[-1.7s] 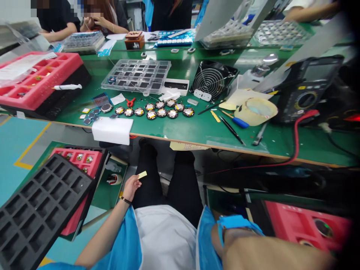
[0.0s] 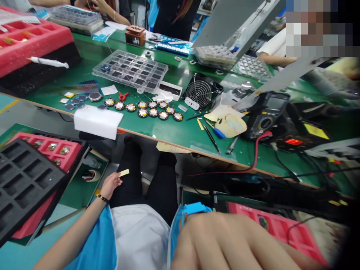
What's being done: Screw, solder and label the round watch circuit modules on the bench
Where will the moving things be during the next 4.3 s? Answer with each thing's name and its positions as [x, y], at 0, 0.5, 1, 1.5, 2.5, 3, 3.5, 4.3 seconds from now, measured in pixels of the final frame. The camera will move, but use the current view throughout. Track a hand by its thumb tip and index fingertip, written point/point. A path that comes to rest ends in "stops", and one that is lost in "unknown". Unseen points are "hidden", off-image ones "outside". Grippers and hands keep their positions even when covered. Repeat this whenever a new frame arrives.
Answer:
small yellow paper strip: [124, 173] [124, 172] [124, 171] [101, 142] hidden hidden hidden hidden
left hand: [121, 173]/[120, 176] [122, 173]/[120, 175] [122, 171]/[119, 174] [100, 140]/[102, 141] unknown

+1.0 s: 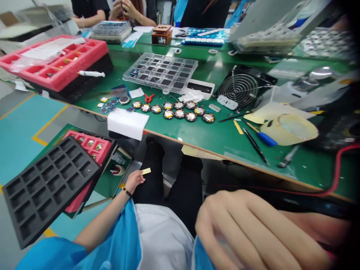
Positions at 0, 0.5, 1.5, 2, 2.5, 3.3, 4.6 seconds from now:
small yellow paper strip: [146, 171] [127, 141] hidden hidden hidden hidden hidden
clear ballpoint pen: [291, 154] [291, 154] [291, 154] [291, 154] [291, 154] [291, 150] [278, 132]
left hand: [145, 171]/[142, 173] [126, 140]/[128, 140] unknown
right hand: [210, 174]/[201, 192] [201, 174]/[203, 190] [225, 182]/[220, 193] [252, 113]/[251, 120] [225, 129]/[223, 124] [305, 151]/[296, 149] [243, 113]/[241, 129]

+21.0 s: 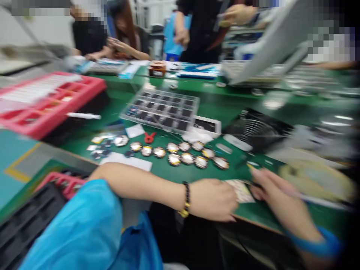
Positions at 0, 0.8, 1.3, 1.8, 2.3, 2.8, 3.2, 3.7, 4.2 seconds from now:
clear ballpoint pen: [284, 192] [308, 201] [303, 199] stops
left hand: [238, 223]/[228, 203] [231, 216]/[233, 198] [230, 216]/[236, 198] [231, 215]/[233, 199] stops

